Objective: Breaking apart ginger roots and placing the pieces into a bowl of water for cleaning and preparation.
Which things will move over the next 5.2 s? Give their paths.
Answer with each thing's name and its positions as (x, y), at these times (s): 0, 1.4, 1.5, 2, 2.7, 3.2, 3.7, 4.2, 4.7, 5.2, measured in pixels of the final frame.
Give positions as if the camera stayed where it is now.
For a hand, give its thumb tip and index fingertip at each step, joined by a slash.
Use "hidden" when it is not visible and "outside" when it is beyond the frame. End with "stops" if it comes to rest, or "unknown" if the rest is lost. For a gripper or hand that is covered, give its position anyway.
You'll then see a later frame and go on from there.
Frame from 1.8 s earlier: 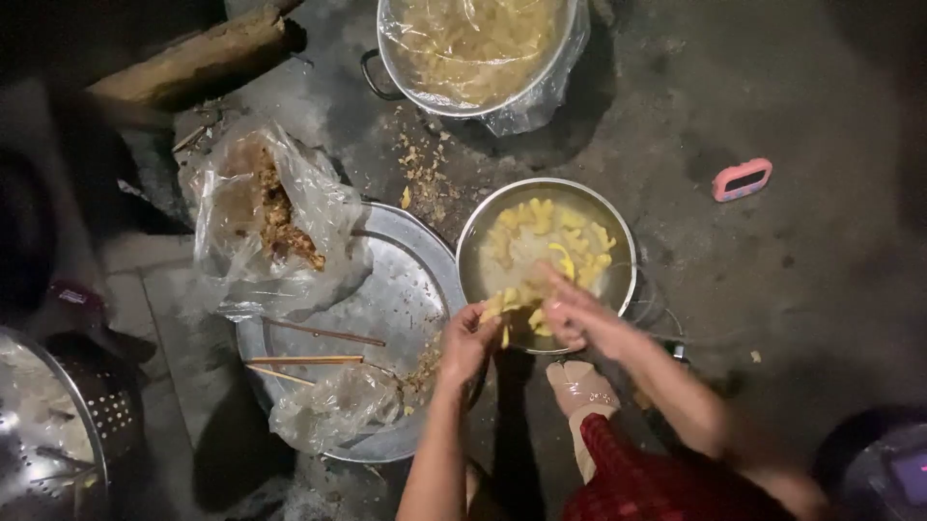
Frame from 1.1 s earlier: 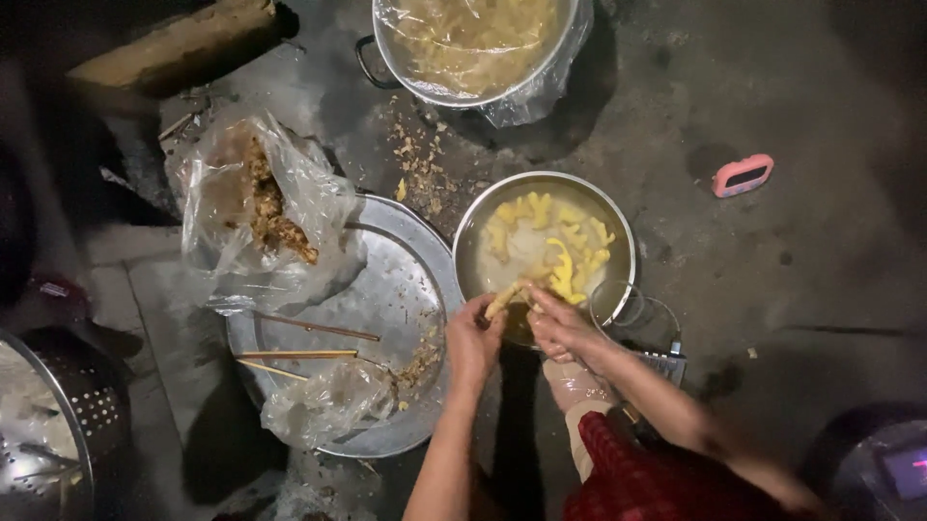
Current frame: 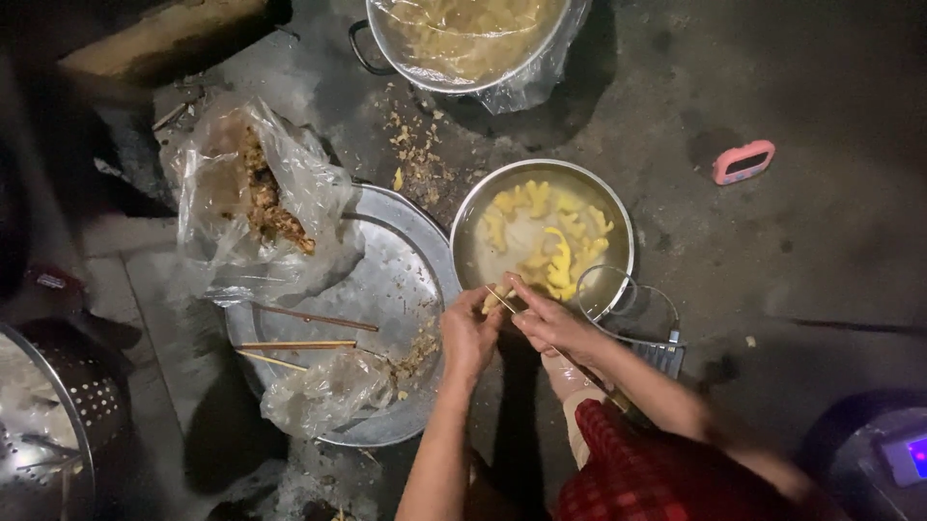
peeled yellow ginger piece: (495, 297) (497, 295) (497, 296) (498, 300) (495, 306) (493, 313) (497, 327) (506, 316) (508, 297) (510, 299)
small knife: (505, 302) (519, 310) (514, 312) (514, 315) (514, 311) (518, 320) (521, 332) (527, 317) (534, 301) (545, 299)
left hand: (501, 311)/(495, 288) (515, 316)/(505, 289) (508, 318)/(503, 296) (503, 329)/(501, 303) (508, 328)/(508, 304) (496, 334)/(499, 311) (483, 338)/(498, 326) (500, 322)/(511, 312) (517, 310)/(518, 292) (519, 315)/(518, 310)
right hand: (517, 314)/(507, 272) (524, 324)/(508, 287) (525, 326)/(510, 288) (520, 322)/(517, 267) (528, 319)/(515, 263) (521, 332)/(500, 271) (533, 346)/(505, 304) (535, 324)/(511, 289) (543, 315)/(525, 270) (549, 298)/(530, 276)

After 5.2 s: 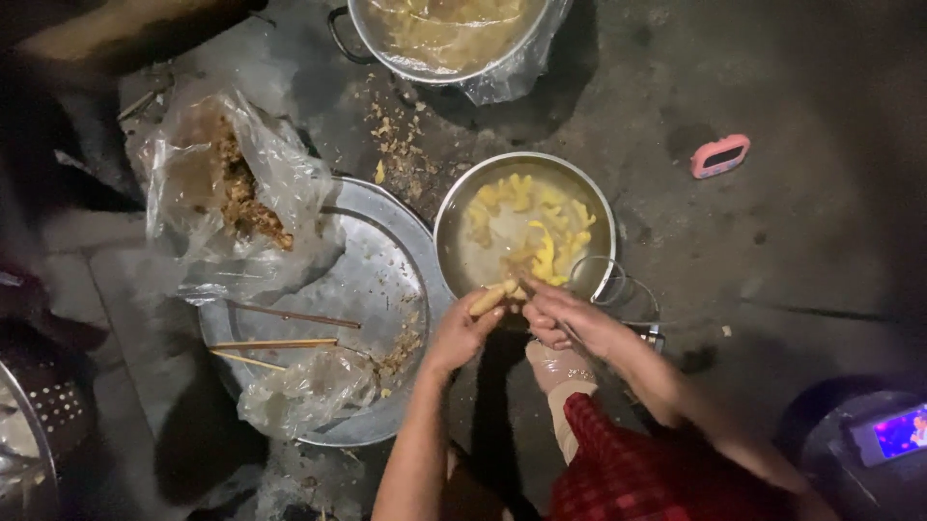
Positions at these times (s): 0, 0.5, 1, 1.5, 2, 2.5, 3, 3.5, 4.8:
peeled yellow ginger piece: (495, 295) (483, 264) (506, 249) (511, 247) (480, 265) (504, 296) (476, 275) (499, 240) (605, 174)
small knife: (530, 295) (521, 295) (523, 304) (521, 307) (552, 276) (549, 278) (546, 280) (539, 276) hidden
left hand: (504, 311)/(504, 306) (472, 260)/(500, 262) (507, 223)/(525, 208) (513, 218)/(529, 211) (463, 266)/(459, 229) (501, 304)/(505, 281) (467, 265)/(477, 234) (496, 216)/(510, 192) (633, 109)/(611, 133)
right hand: (535, 294)/(515, 272) (523, 309)/(525, 317) (518, 320)/(530, 335) (516, 327)/(537, 345) (560, 287)/(547, 253) (529, 307)/(514, 265) (543, 289)/(535, 258) (531, 289)/(530, 290) (545, 295)/(537, 288)

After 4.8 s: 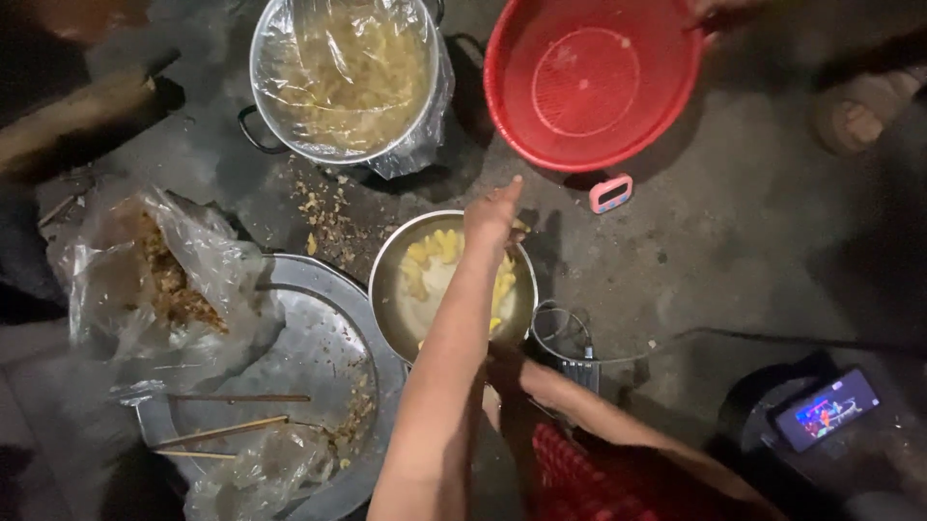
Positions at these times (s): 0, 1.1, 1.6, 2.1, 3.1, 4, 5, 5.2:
peeled yellow ginger piece: (513, 232) hidden hidden (342, 409) (450, 353) (439, 354) (448, 356) (447, 358)
small knife: hidden (479, 357) (470, 348) (473, 323) hidden hidden hidden hidden
red plastic colander: (592, 72) (405, 134) (278, 368) (257, 383) stops
left hand: (523, 176)/(514, 194) (338, 272)/(349, 268) (300, 435)/(300, 440) (351, 418)/(301, 389) (459, 364)/(449, 340) (430, 360)/(430, 343) (452, 366)/(446, 347) (458, 373)/(445, 352)
right hand: (494, 340)/(485, 334) (477, 376)/(469, 343) (474, 362)/(471, 323) (480, 328)/(466, 307) (465, 378)/(452, 323) (476, 370)/(458, 315) (475, 364)/(459, 315) (467, 367)/(448, 329)

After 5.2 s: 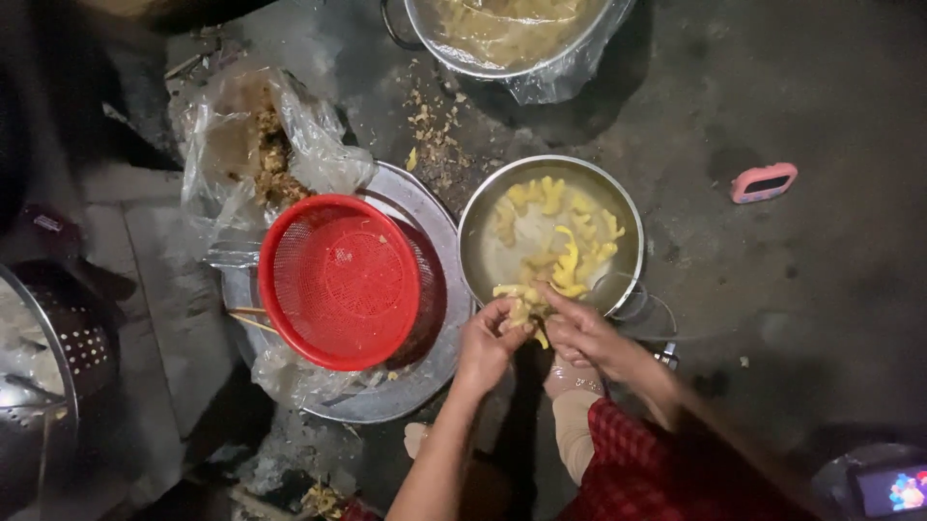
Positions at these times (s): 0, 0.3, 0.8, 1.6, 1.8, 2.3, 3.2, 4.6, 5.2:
peeled yellow ginger piece: (524, 310) (509, 307) (518, 310) (506, 322) (513, 322) (516, 324) (513, 317) (480, 269) (501, 272)
small knife: hidden hidden (586, 276) (577, 291) (548, 302) (541, 316) hidden (537, 243) (534, 277)
left hand: (532, 328)/(523, 303) (518, 321)/(507, 297) (514, 321)/(514, 313) (502, 321)/(507, 302) (512, 315)/(524, 302) (519, 342)/(522, 314) (506, 349)/(506, 325) (494, 272)/(487, 280) (516, 278)/(509, 276)
right hand: (551, 326)/(538, 282) (567, 315)/(550, 275) (594, 291)/(571, 273) (583, 300)/(560, 281) (551, 339)/(539, 261) (553, 331)/(531, 296) (574, 299)/(552, 299) (537, 258)/(545, 234) (542, 285)/(538, 255)

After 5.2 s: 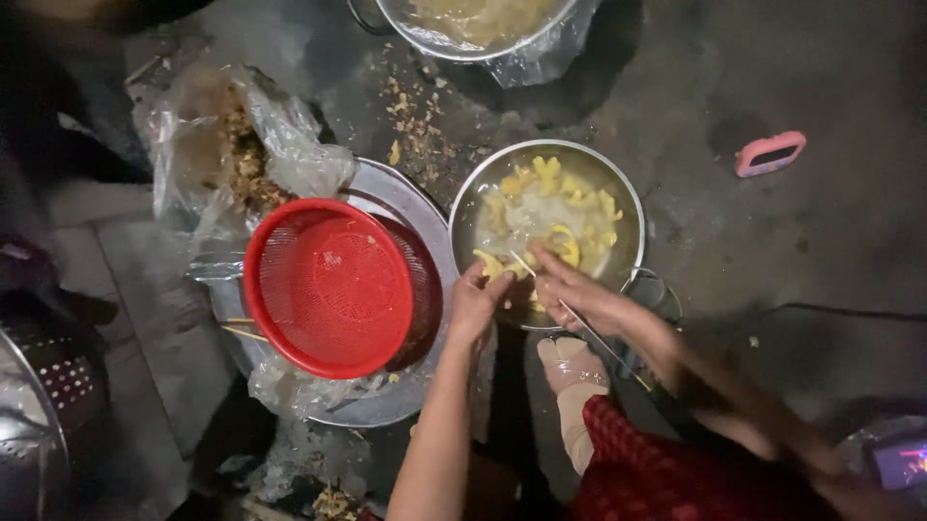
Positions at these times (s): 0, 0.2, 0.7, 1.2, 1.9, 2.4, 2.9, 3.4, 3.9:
peeled yellow ginger piece: (497, 266) (493, 267) (511, 293) (512, 292) (507, 289) (503, 290) (497, 296) (493, 310) (510, 303)
small knife: (532, 271) (527, 290) (517, 300) (529, 307) (517, 303) (546, 292) (520, 300) (523, 305) (534, 301)
left hand: (513, 272)/(506, 270) (498, 270)/(483, 245) (513, 294)/(506, 262) (517, 312)/(506, 277) (515, 308)/(503, 280) (487, 303)/(489, 280) (494, 311)/(499, 289) (497, 329)/(502, 300) (491, 303)/(512, 291)
right hand: (541, 279)/(534, 246) (538, 304)/(523, 275) (521, 309)/(509, 260) (532, 319)/(516, 283) (527, 318)/(529, 268) (551, 300)/(534, 267) (532, 316)/(514, 284) (535, 323)/(512, 292) (545, 313)/(520, 283)

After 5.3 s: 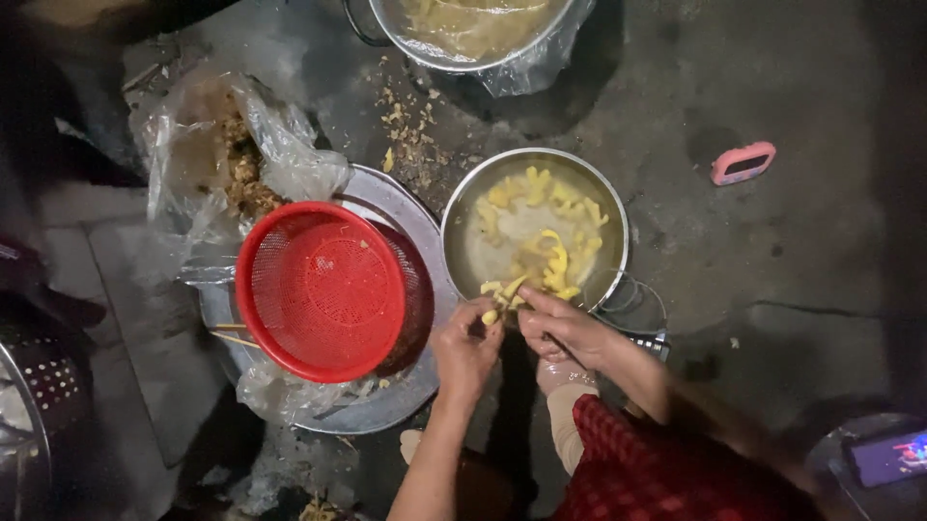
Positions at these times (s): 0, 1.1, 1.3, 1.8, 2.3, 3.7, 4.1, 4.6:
peeled yellow ginger piece: (501, 298) (476, 296) (482, 293) (473, 297) (485, 282) (491, 303) (490, 302) (478, 300)
small knife: (517, 302) (507, 304) (506, 304) (541, 247) (546, 250) (515, 297) (521, 294) (523, 290)
left hand: (505, 316)/(497, 309) (478, 314)/(468, 315) (483, 309)/(472, 306) (473, 310)/(459, 305) (476, 291)/(466, 276) (480, 294)/(482, 284) (482, 291)/(484, 288) (480, 315)/(474, 289)
right hand: (523, 320)/(512, 292) (544, 290)/(530, 257) (515, 319)/(508, 274) (541, 263)/(530, 233) (535, 263)/(527, 234) (521, 317)/(513, 282) (510, 305)/(508, 275) (519, 304)/(519, 271)

